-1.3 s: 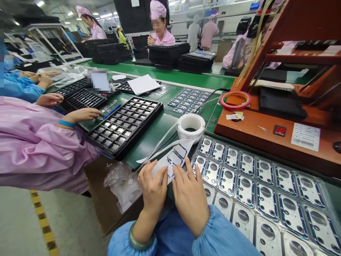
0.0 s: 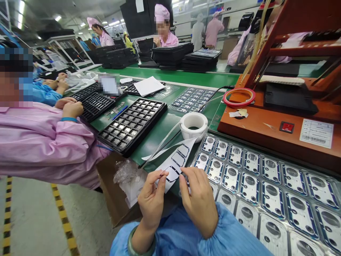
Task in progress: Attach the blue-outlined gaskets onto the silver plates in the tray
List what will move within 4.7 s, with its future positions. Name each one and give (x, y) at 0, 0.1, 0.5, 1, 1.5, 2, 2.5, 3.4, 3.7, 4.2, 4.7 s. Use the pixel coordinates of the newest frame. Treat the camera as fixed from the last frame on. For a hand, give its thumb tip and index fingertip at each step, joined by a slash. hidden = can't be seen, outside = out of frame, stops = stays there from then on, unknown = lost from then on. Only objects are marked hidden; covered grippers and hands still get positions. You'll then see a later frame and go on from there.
blue-outlined gasket: (173, 174) (173, 175) (170, 174) (168, 176) (174, 172) (194, 195) (206, 195) stops
left hand: (164, 178)/(164, 174) (163, 179)/(163, 174) (162, 180)/(164, 175) (156, 178)/(156, 168) (166, 179)/(169, 173) (185, 190)/(185, 195) (198, 194)/(198, 197) (200, 197)/(200, 199) stops
right hand: (183, 178)/(180, 171) (182, 179)/(180, 172) (180, 180)/(177, 183) (182, 180)/(179, 184) (183, 184)/(182, 190) (206, 208)/(204, 206) (214, 205)/(214, 216) stops

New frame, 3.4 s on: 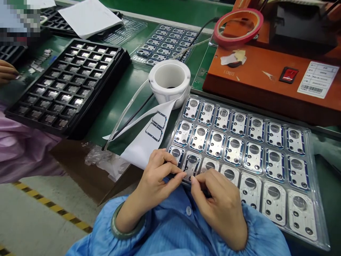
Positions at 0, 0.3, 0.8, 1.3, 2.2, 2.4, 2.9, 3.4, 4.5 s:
right hand: (195, 178)/(196, 190) (195, 178)/(196, 189) (195, 178)/(196, 189) (195, 178)/(197, 189) (195, 181)/(199, 191) (195, 181)/(200, 193) (196, 178)/(201, 193) (195, 180)/(201, 194) (205, 180)/(201, 174)

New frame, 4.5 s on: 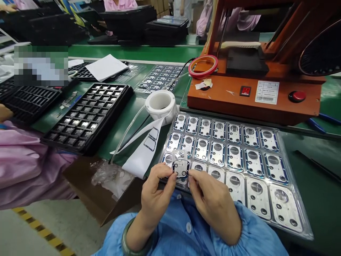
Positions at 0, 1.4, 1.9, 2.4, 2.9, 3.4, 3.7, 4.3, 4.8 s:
blue-outlined gasket: (181, 169) (190, 171) (192, 166) (196, 164) (197, 165) (198, 164) (198, 165) (197, 166) (195, 168)
silver plate: (181, 165) (189, 167) (191, 163) (196, 164) (196, 165) (198, 164) (198, 166) (197, 168) (195, 170)
left hand: (172, 176)/(173, 176) (179, 182)/(180, 184) (182, 177)/(182, 178) (187, 177)/(190, 174) (188, 177)/(190, 174) (189, 176)/(189, 171) (190, 176)/(176, 156) (188, 174)/(183, 151) (188, 172)/(191, 167)
right hand: (191, 180)/(187, 174) (202, 184)/(198, 177) (201, 177)/(199, 172) (199, 178)/(200, 185) (198, 177)/(196, 181) (198, 176)/(195, 181) (197, 175)/(193, 179) (197, 176)/(197, 185) (197, 177)/(195, 186)

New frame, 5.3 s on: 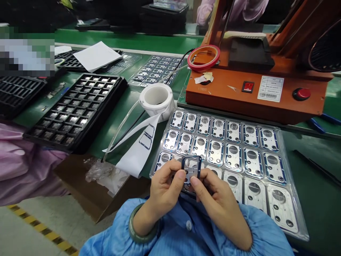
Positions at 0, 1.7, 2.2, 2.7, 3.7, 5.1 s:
blue-outlined gasket: (191, 171) (175, 168) (176, 166) (175, 164) (178, 166) (180, 165)
silver plate: (191, 172) (175, 168) (177, 167) (175, 165) (178, 167) (179, 165)
black tweezers: (319, 168) hidden hidden (210, 128) (201, 138) (203, 137)
left hand: (182, 171)/(185, 176) (168, 157)/(174, 157) (187, 169)/(181, 154) (186, 164)/(180, 154) (187, 164)/(181, 157) (175, 156)/(184, 158)

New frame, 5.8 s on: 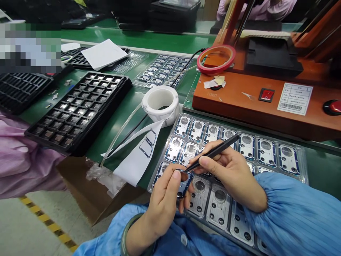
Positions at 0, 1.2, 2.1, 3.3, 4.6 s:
black tweezers: (213, 153) (217, 155) (217, 154) (221, 154) (230, 162)
right hand: (199, 159)/(203, 157) (200, 163)/(205, 162) (200, 161)/(207, 160) (201, 161)/(208, 159) (204, 167)/(212, 166)

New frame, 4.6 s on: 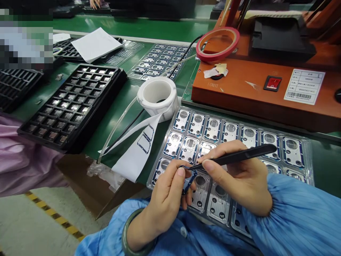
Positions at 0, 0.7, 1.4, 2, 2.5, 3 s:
blue-outlined gasket: (186, 179) (184, 179) (180, 176) stops
silver plate: (186, 180) (184, 180) (180, 177) stops
black tweezers: (232, 157) (229, 153) (225, 153) (225, 152) stops
left hand: (183, 168)/(191, 169) (181, 169)/(189, 170) (191, 171)/(186, 169) stops
right hand: (204, 163)/(212, 161) (205, 158)/(210, 156) (203, 159)/(206, 154) (202, 157)/(207, 154) stops

